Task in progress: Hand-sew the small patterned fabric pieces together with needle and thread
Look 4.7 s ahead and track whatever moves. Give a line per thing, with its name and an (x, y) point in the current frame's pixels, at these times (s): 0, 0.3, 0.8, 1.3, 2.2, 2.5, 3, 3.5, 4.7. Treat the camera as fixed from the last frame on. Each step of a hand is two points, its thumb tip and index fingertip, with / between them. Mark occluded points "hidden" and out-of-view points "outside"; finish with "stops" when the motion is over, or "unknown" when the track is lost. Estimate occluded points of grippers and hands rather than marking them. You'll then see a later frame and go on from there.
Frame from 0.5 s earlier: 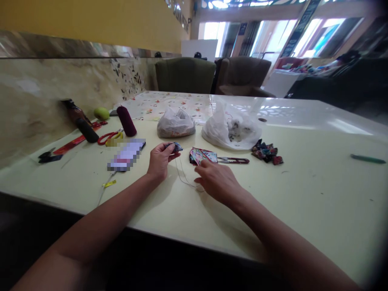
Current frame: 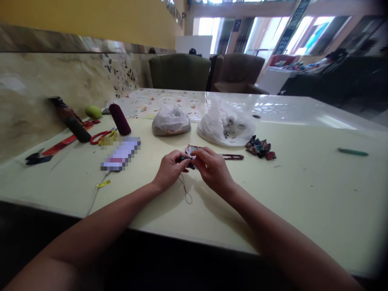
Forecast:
small dark blue patterned fabric piece: (187, 162) (188, 166) (175, 149) (167, 145) (191, 160) (192, 161) (188, 162) stops
sewing needle with thread: (189, 159) (189, 162) (230, 141) (279, 123) (192, 156) stops
left hand: (193, 159)/(191, 160) (195, 163)/(192, 165) (174, 146)/(173, 147) (166, 142)/(165, 144) (190, 157)/(190, 158) stops
right hand: (194, 159)/(190, 159) (193, 161)/(190, 167) (244, 125)/(247, 129) (282, 123)/(293, 121) (193, 156)/(194, 157) (197, 155)/(197, 158) (197, 159)/(195, 161) stops

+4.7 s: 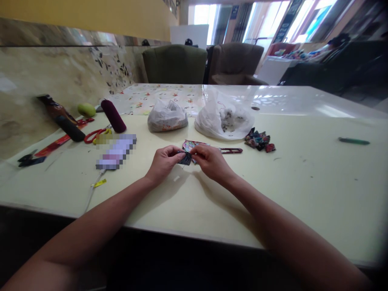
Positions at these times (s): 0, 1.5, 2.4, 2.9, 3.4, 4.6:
small dark blue patterned fabric piece: (186, 158) (185, 163) (176, 153) (187, 167) (187, 168) (163, 145)
left hand: (187, 154)/(186, 154) (190, 157)/(190, 158) (178, 146)/(179, 147) (192, 159)/(189, 161) (191, 162)/(190, 164) (162, 140)/(161, 141)

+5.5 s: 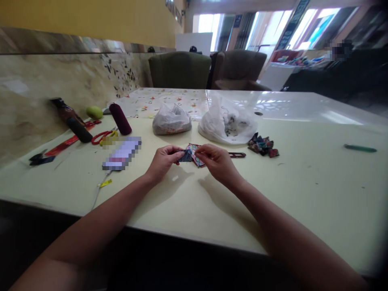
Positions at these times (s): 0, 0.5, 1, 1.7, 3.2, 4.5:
small dark blue patterned fabric piece: (186, 156) (188, 158) (189, 159) (190, 160) (190, 163) (189, 165)
left hand: (185, 153)/(185, 152) (188, 155)/(188, 154) (189, 156)/(188, 156) (190, 156)/(188, 156) (191, 158)/(189, 159) (194, 160)/(189, 161)

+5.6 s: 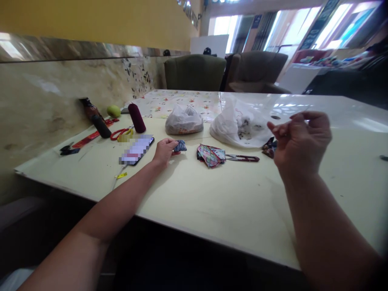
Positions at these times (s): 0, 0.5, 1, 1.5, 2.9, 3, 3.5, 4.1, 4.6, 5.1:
small dark blue patterned fabric piece: (180, 146) (184, 147) (199, 157) (198, 157) (199, 158) (198, 158) (188, 151) (185, 148) (199, 160) (199, 160)
sewing needle with thread: (290, 120) (261, 130) (206, 154) (204, 155) (206, 154) (208, 152) (278, 130) (298, 123) (206, 154) (205, 155)
left hand: (179, 142)/(177, 144) (184, 143)/(182, 144) (199, 153)/(196, 154) (199, 153)/(197, 154) (199, 152)/(197, 153) (199, 153)/(197, 154) (188, 146)/(186, 147) (186, 143)/(184, 144) (200, 154)/(198, 154) unknown
right hand: (291, 117)/(299, 119) (264, 127)/(264, 128) (210, 156)/(207, 160) (209, 157)/(206, 161) (208, 157)/(208, 158) (212, 154)/(212, 155) (278, 127)/(285, 127) (266, 122)/(265, 123) (209, 156)/(207, 160) (209, 156)/(205, 159)

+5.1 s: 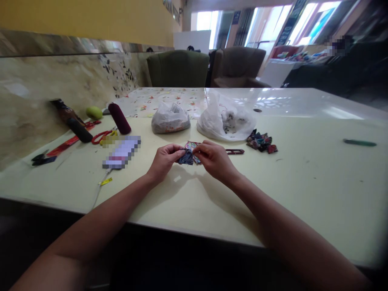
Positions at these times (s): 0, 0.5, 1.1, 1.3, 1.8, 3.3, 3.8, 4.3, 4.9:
small dark blue patterned fabric piece: (186, 158) (186, 158) (188, 160) (188, 160) (187, 160) (188, 163) (188, 164) (178, 153) (169, 147)
sewing needle with thread: (192, 152) (190, 151) (189, 152) (190, 152) (190, 152) (190, 154) (190, 157) (221, 137) (273, 116)
right hand: (195, 153)/(192, 157) (197, 155)/(190, 154) (196, 157)/(189, 158) (196, 156)/(190, 157) (195, 156)/(190, 156) (193, 156)/(191, 156) (194, 156)/(192, 162) (226, 123)/(226, 128) (276, 112)/(278, 115)

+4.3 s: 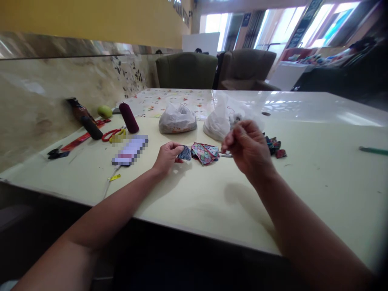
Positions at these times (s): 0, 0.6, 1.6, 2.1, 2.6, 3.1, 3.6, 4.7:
small dark blue patterned fabric piece: (185, 153) (176, 147) (196, 160) (194, 159) (194, 159) (195, 156) (194, 160) (192, 161)
sewing needle with thread: (230, 139) (284, 120) (200, 152) stops
left hand: (185, 147)/(183, 149) (175, 142)/(172, 144) (195, 152)/(192, 155) (193, 152)/(192, 154) (195, 153)/(193, 155) (194, 157)/(194, 159) (196, 154)/(193, 156) (195, 153)/(196, 156)
right hand: (236, 125)/(236, 130) (288, 116)/(290, 119) (201, 151)/(202, 156) (202, 155)/(201, 158) (202, 155)/(201, 159) (202, 157)/(200, 161) (201, 155)/(197, 159) (199, 156)/(197, 156)

